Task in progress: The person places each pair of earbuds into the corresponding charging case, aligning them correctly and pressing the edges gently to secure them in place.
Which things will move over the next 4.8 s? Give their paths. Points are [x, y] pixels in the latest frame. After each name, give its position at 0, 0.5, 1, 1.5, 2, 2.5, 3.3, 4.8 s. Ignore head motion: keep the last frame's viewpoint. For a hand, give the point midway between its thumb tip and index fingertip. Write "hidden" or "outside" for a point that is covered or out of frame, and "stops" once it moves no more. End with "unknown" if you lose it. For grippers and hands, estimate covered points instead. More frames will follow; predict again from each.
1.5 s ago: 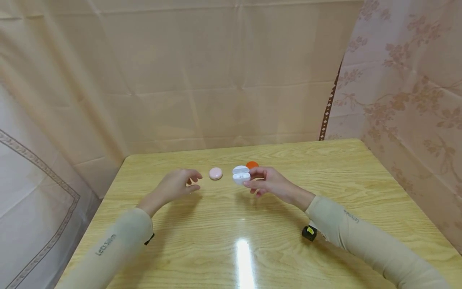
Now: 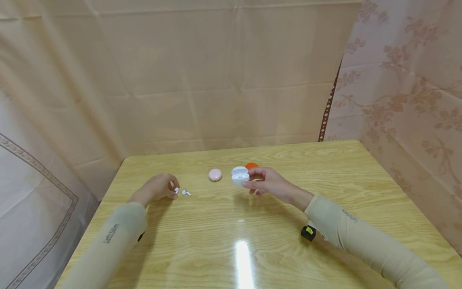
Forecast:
white earbud: [176, 190] [175, 191] [175, 191] [174, 190] [178, 187] [193, 183] [211, 173] [240, 170]
left hand: [179, 194] [178, 194] [178, 194] [177, 194] [183, 190] [196, 185] [216, 175] [241, 172]

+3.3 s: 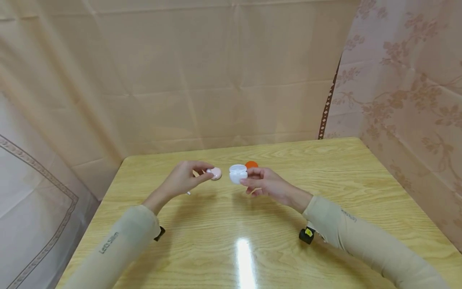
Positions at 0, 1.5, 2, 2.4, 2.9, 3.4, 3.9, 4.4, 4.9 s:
white earbud: [209, 171] [237, 169] [241, 169] [240, 170] [240, 168] [241, 168] [241, 169] stops
left hand: [215, 173] [240, 170] [243, 170] [242, 172] [241, 169] [241, 169] [241, 168] [241, 170] [242, 172]

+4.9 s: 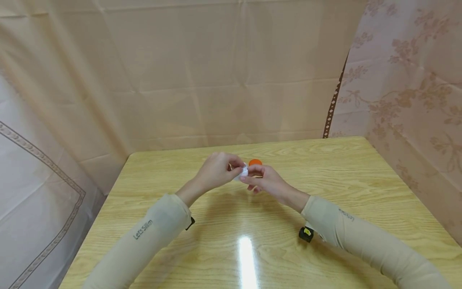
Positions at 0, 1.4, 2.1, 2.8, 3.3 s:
left hand: [244, 169] [228, 174] [195, 186] [196, 192] [196, 193]

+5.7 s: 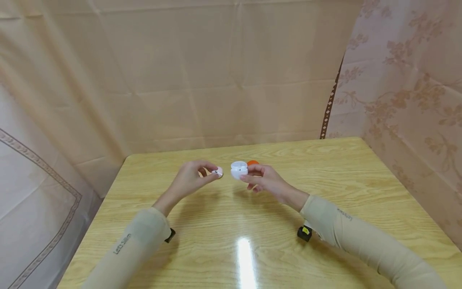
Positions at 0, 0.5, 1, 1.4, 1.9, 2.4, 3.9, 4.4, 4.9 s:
white earbud: [217, 173] [222, 169] [225, 167] [227, 167] [231, 166] [233, 167] stops
left hand: [219, 175] [223, 171] [227, 168] [230, 168] [233, 168] stops

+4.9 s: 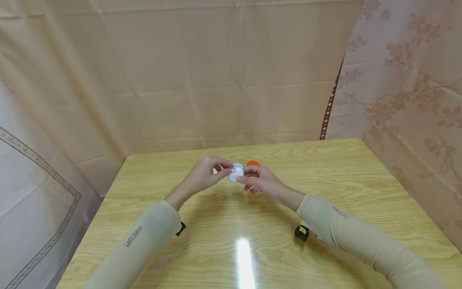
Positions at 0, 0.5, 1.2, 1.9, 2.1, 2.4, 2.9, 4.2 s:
white round charging case: [236, 173] [237, 168] [236, 165] [237, 165] [236, 167] [238, 169] [240, 172] [267, 169]
left hand: [234, 170] [233, 166] [237, 169] [237, 169] [237, 170] [238, 172] [241, 176] [268, 177]
right hand: [238, 176] [240, 173] [240, 169] [240, 166] [241, 164] [242, 165] [244, 170] [270, 167]

